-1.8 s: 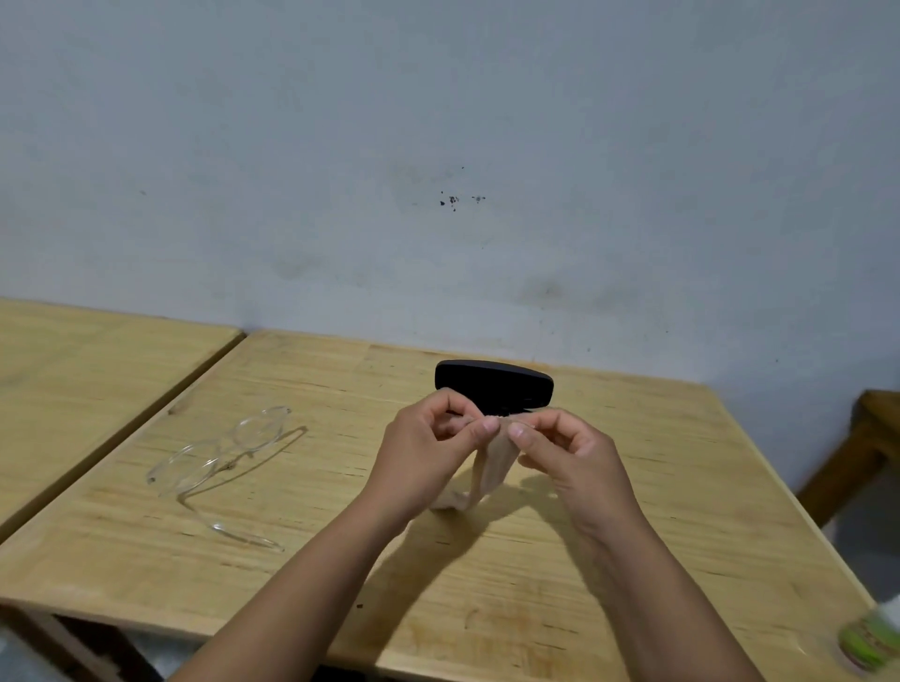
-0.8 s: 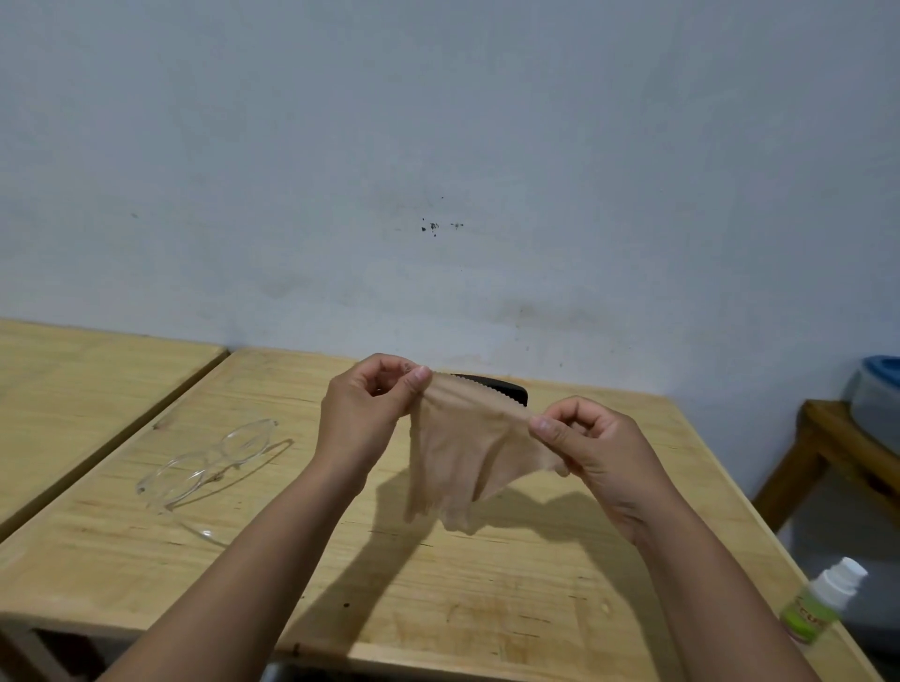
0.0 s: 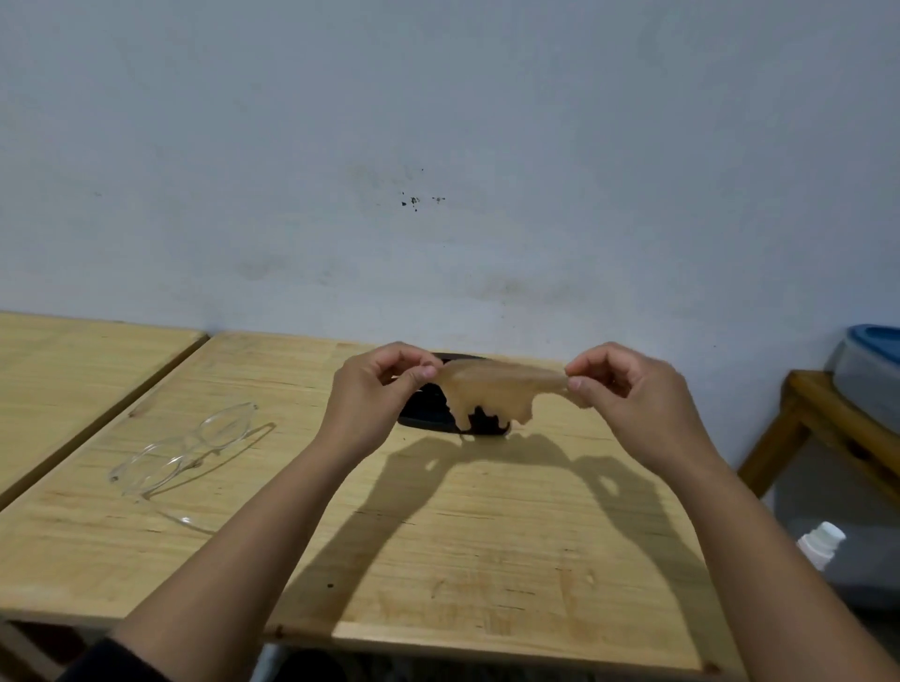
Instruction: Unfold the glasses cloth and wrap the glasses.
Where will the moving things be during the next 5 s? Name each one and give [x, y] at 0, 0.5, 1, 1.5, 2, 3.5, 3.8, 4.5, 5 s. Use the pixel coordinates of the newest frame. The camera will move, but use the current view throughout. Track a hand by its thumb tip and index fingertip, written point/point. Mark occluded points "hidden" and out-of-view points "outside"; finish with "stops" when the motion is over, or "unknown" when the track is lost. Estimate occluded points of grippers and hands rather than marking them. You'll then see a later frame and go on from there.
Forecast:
beige glasses cloth: [492, 389] [477, 535] [486, 545] [479, 526] [479, 526] [479, 526] [479, 526] [479, 526] [482, 535]
clear-framed glasses: [187, 447] [187, 447] [187, 447] [187, 447] [187, 447] [487, 490] [487, 501] [483, 500] [485, 491]
left hand: [432, 369]/[440, 368] [426, 572]/[434, 564] [451, 498]/[446, 478] [436, 470]/[433, 447] [158, 517]/[178, 489] [421, 450]/[432, 439] [425, 462]/[439, 455] [422, 466]/[432, 449] [436, 609]/[438, 577]
right hand: [570, 381]/[566, 376] [541, 597]/[537, 591] [520, 490]/[512, 462] [509, 458]/[502, 443] [266, 434]/[255, 417] [561, 436]/[555, 425] [562, 466]/[556, 454] [557, 471]/[554, 452] [554, 602]/[538, 557]

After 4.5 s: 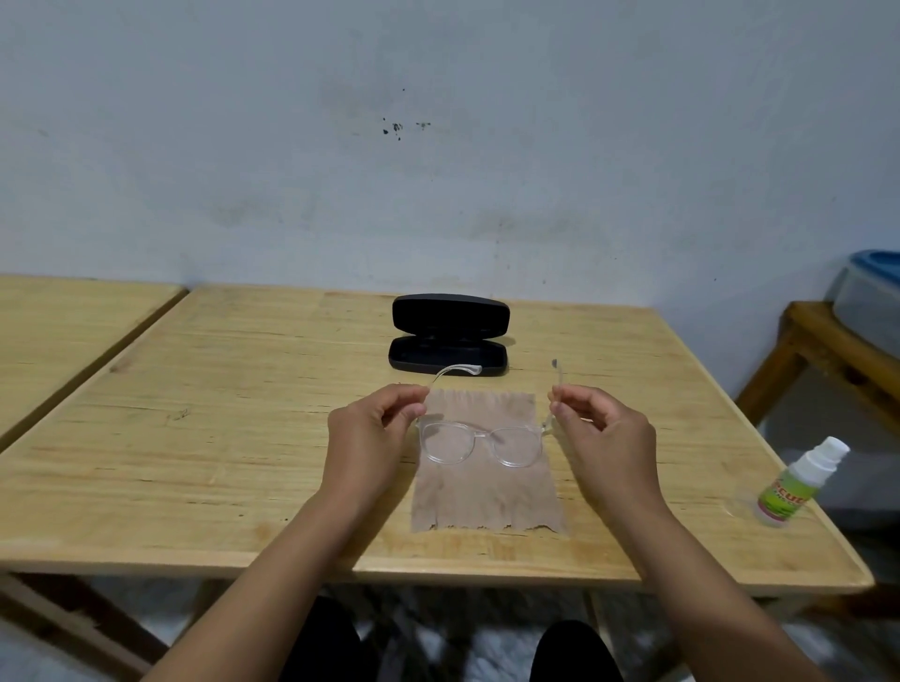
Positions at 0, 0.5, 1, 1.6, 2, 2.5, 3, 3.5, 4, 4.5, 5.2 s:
beige glasses cloth: [485, 467] [483, 468] [479, 445] [482, 427] [481, 430] [483, 425] [483, 440] [483, 444] [482, 446] [481, 447] [481, 453]
left hand: [419, 404]/[428, 387] [439, 538]/[440, 509] [424, 449]/[429, 449] [441, 405]/[433, 401] [402, 386]/[404, 387] [426, 380]/[431, 389] [420, 378]/[443, 391] [437, 443]/[426, 424] [420, 441]/[420, 438] [416, 434]/[408, 409] [418, 402]/[429, 399]
right hand: [558, 403]/[554, 384] [557, 527]/[540, 487] [541, 456]/[536, 459] [531, 434]/[537, 417] [564, 404]/[558, 396] [532, 397]/[531, 401] [551, 374]/[526, 396] [535, 446]/[543, 442] [555, 440]/[551, 443] [560, 440]/[559, 426] [529, 433]/[524, 430]

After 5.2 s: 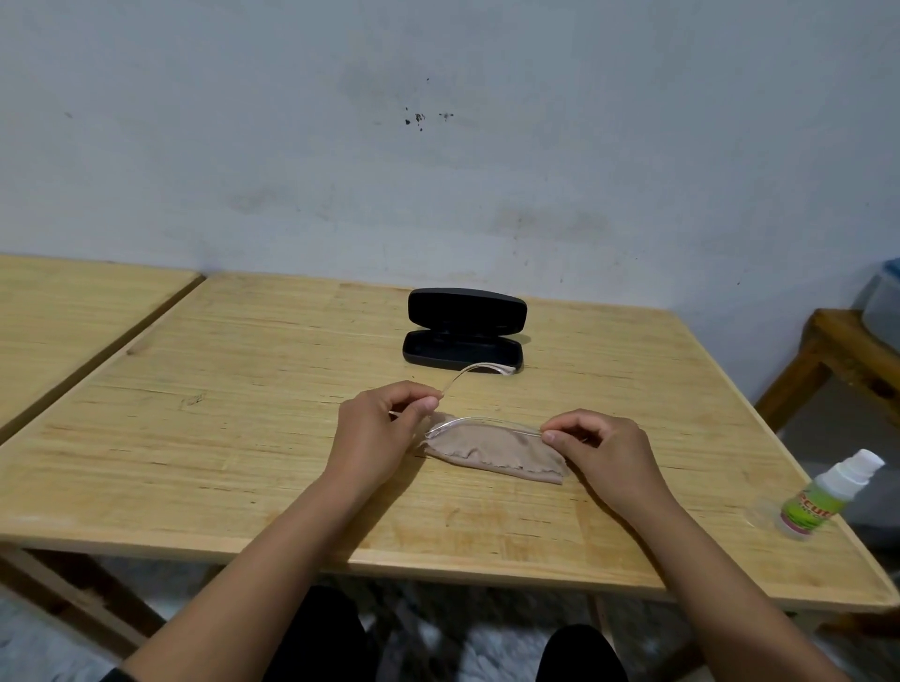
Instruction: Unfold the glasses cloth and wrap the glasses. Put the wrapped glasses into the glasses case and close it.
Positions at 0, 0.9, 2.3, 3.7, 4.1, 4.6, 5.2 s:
beige glasses cloth: [495, 450] [496, 454] [462, 349] [463, 352] [463, 352] hidden hidden
clear-framed glasses: [494, 433] [494, 433] [463, 339] [462, 338] hidden hidden hidden
black glasses case: [465, 330] [465, 330] [465, 330] [465, 338] [464, 342] [465, 344] [456, 290]
left hand: [433, 396]/[444, 394] [446, 415]/[452, 411] [424, 324]/[428, 319] [420, 355]/[399, 314] [418, 353]/[400, 314] [418, 353]/[407, 321] [418, 297]/[404, 275]
right hand: [544, 432]/[539, 429] [536, 433]/[533, 421] [497, 335]/[493, 332] [526, 329]/[522, 317] [524, 347]/[521, 334] [512, 361]/[523, 335] [494, 299]/[507, 280]

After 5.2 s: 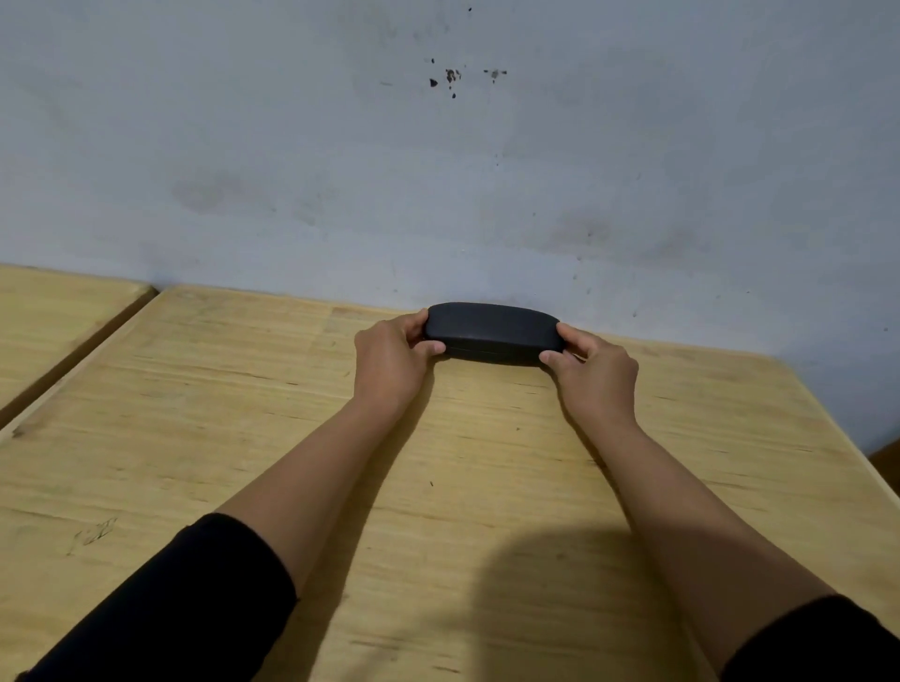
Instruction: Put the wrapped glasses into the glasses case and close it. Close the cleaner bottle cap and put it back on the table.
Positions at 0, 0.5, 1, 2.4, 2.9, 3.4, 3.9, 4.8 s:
spray bottle with green label: hidden hidden hidden outside outside outside outside [720, 436]
clear bottle cap: hidden hidden hidden hidden outside outside outside [743, 389]
left hand: [440, 341]/[421, 307] [446, 332]/[428, 300] [451, 368]/[418, 336] outside outside outside outside [561, 429]/[537, 385]
right hand: [546, 349]/[564, 319] [546, 344]/[559, 317] [552, 388]/[578, 345] outside outside outside outside [711, 437]/[751, 373]

